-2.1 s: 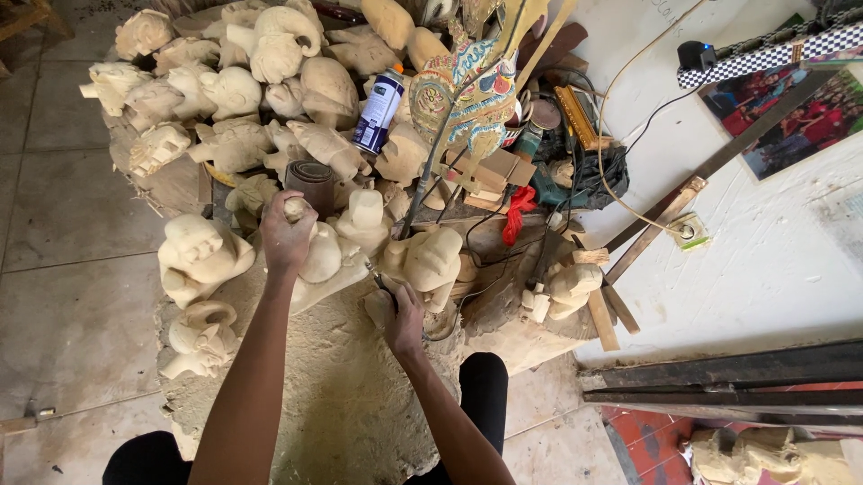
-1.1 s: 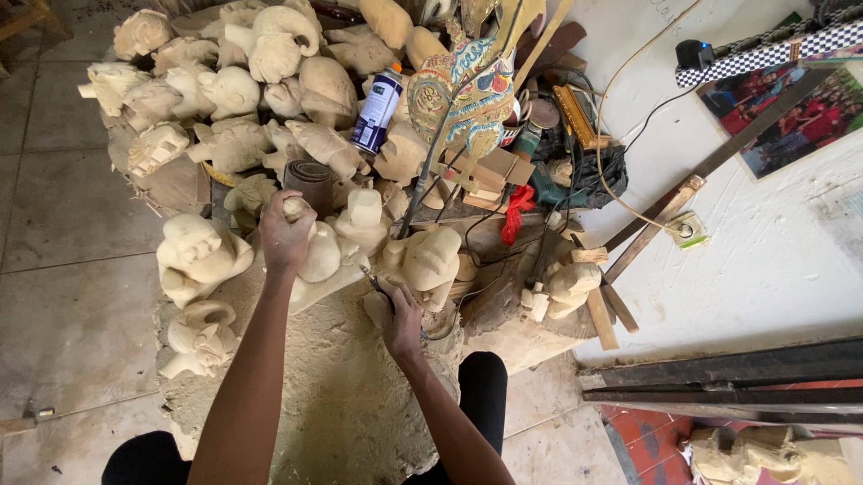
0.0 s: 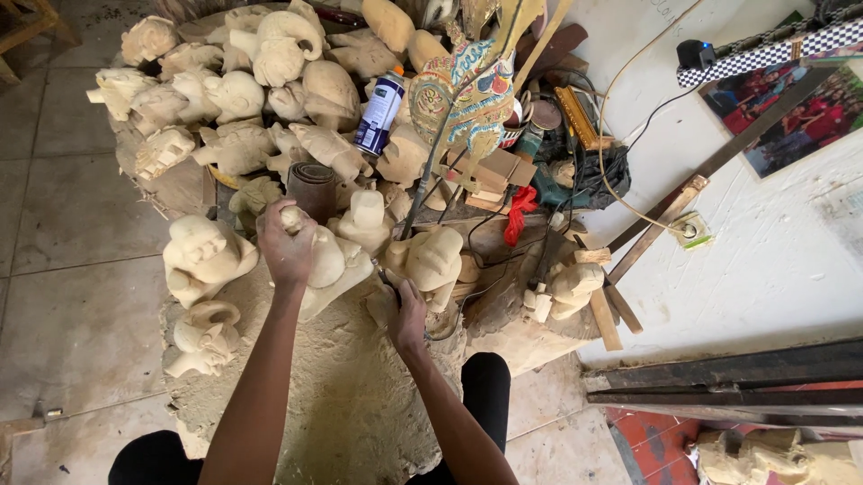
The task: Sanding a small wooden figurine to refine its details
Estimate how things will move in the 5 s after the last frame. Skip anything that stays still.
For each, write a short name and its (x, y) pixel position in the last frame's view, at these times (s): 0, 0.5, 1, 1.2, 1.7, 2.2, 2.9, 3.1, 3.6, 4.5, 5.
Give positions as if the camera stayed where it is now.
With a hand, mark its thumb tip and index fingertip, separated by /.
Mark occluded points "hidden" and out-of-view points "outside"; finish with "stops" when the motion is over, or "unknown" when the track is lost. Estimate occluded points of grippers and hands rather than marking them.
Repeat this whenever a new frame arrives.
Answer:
left hand: (307, 219)/(293, 202) (317, 222)/(300, 205) (319, 223)/(298, 208) (305, 227)/(289, 211) (317, 231)/(304, 214) (313, 230)/(301, 213) (321, 229)/(310, 213) (321, 230)/(310, 215) (320, 231)/(309, 216) (313, 228)/(300, 211) (318, 228)/(304, 211)
right hand: (383, 286)/(383, 276) (374, 292)/(378, 281) (382, 285)/(384, 275) (381, 285)/(384, 273) (377, 284)/(377, 274) (376, 284)/(382, 286) (366, 289)/(376, 293) (371, 286)/(378, 288) (379, 282)/(378, 272) (375, 285)/(377, 280) (367, 289)/(371, 280)

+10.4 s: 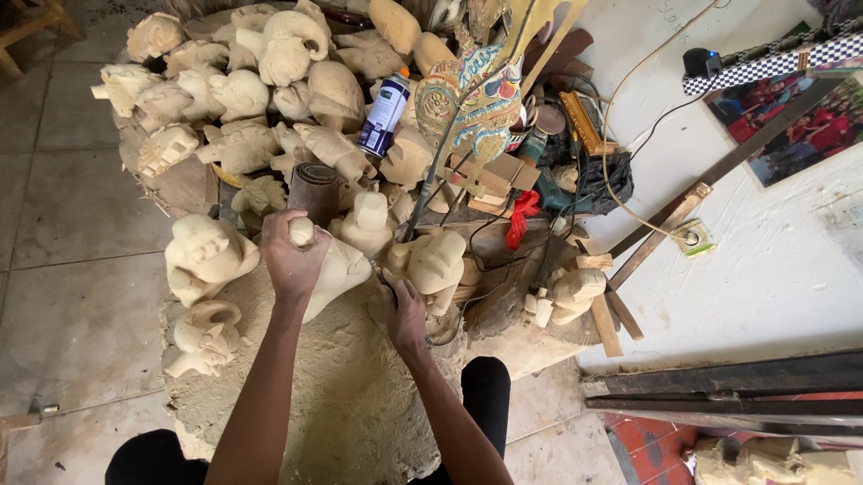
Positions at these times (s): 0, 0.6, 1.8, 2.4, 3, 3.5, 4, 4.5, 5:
left hand: (315, 232)/(303, 215) (319, 232)/(308, 215) (309, 220)/(295, 213) (328, 230)/(291, 215) (329, 235)/(297, 213) (329, 235)/(298, 213) (325, 234)/(294, 213) (324, 229)/(293, 211) (319, 234)/(286, 215)
right hand: (381, 287)/(380, 274) (377, 290)/(379, 278) (384, 297)/(382, 287) (368, 297)/(371, 293) stops

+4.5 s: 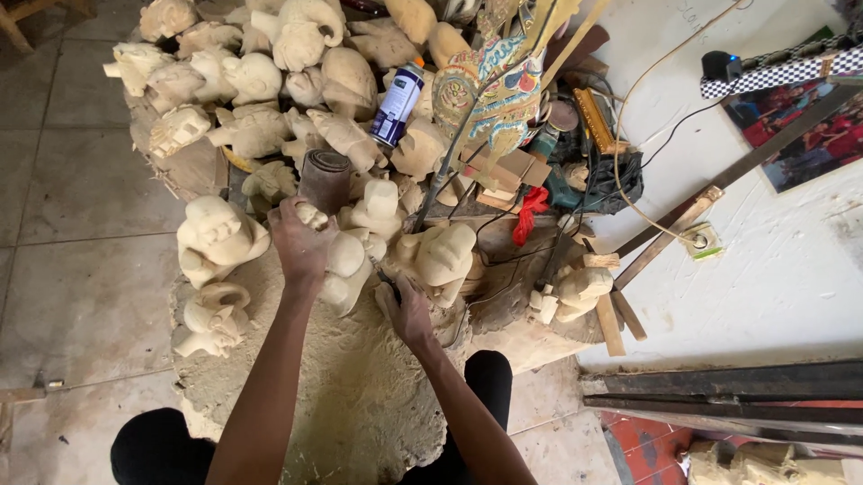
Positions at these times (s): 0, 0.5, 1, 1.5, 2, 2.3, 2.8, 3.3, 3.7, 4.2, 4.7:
black rotary sanding tool: (391, 284) (390, 283) (403, 269) (403, 267) (402, 266) (391, 281) (384, 285) stops
right hand: (377, 279)/(383, 282) (375, 286)/(383, 282) (392, 282)/(400, 262) (390, 287)/(402, 259) (399, 304)/(412, 253) (388, 300)/(394, 268) (378, 299)/(379, 266) (375, 299)/(377, 271) (381, 303)/(379, 280) (384, 306)/(377, 282) (388, 308)/(385, 294)

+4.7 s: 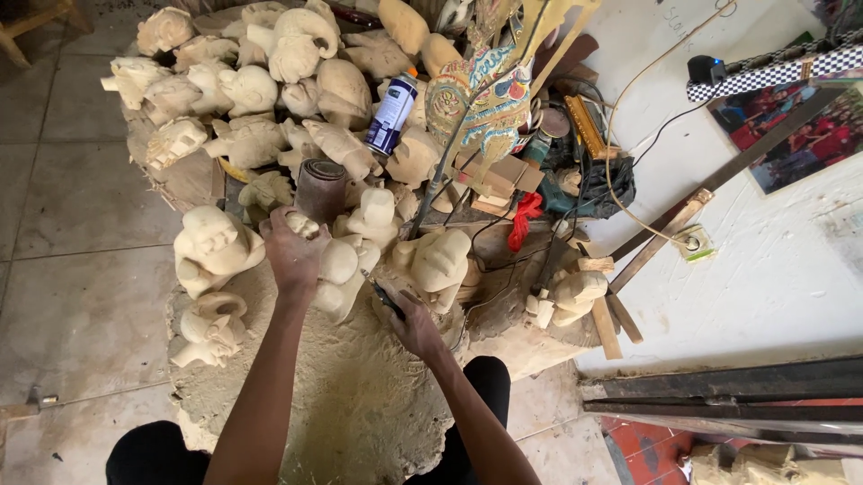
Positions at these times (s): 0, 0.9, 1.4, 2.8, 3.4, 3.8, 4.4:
right hand: (385, 314)/(382, 300) (386, 298)/(382, 271) (382, 305)/(379, 283) (378, 313)/(367, 292) (375, 314)/(366, 299) (371, 318)/(362, 300) (385, 300)/(379, 279)

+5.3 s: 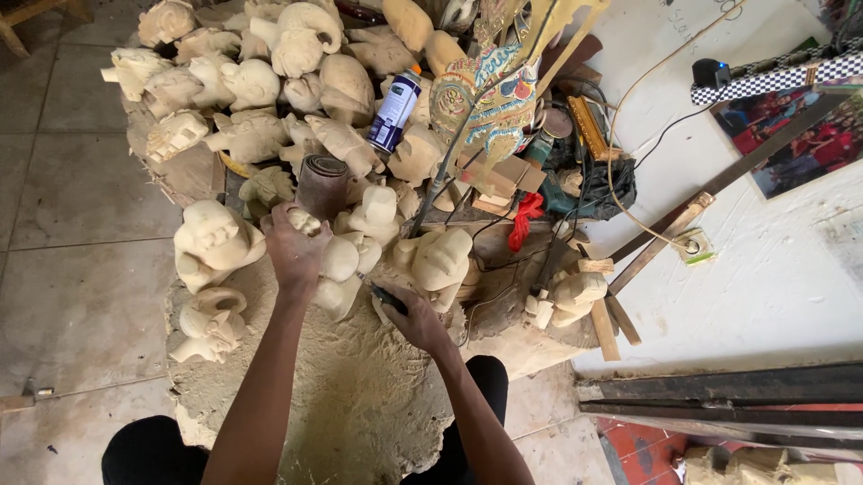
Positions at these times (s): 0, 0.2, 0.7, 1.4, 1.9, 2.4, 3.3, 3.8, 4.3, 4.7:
right hand: (379, 303)/(377, 284) (378, 304)/(377, 284) (370, 309)/(369, 288) (368, 310)/(366, 288) (371, 310)/(367, 290) (371, 310)/(369, 288) (367, 298)/(369, 282) (369, 309)/(367, 290) (371, 311)/(368, 298) (367, 316)/(365, 307)

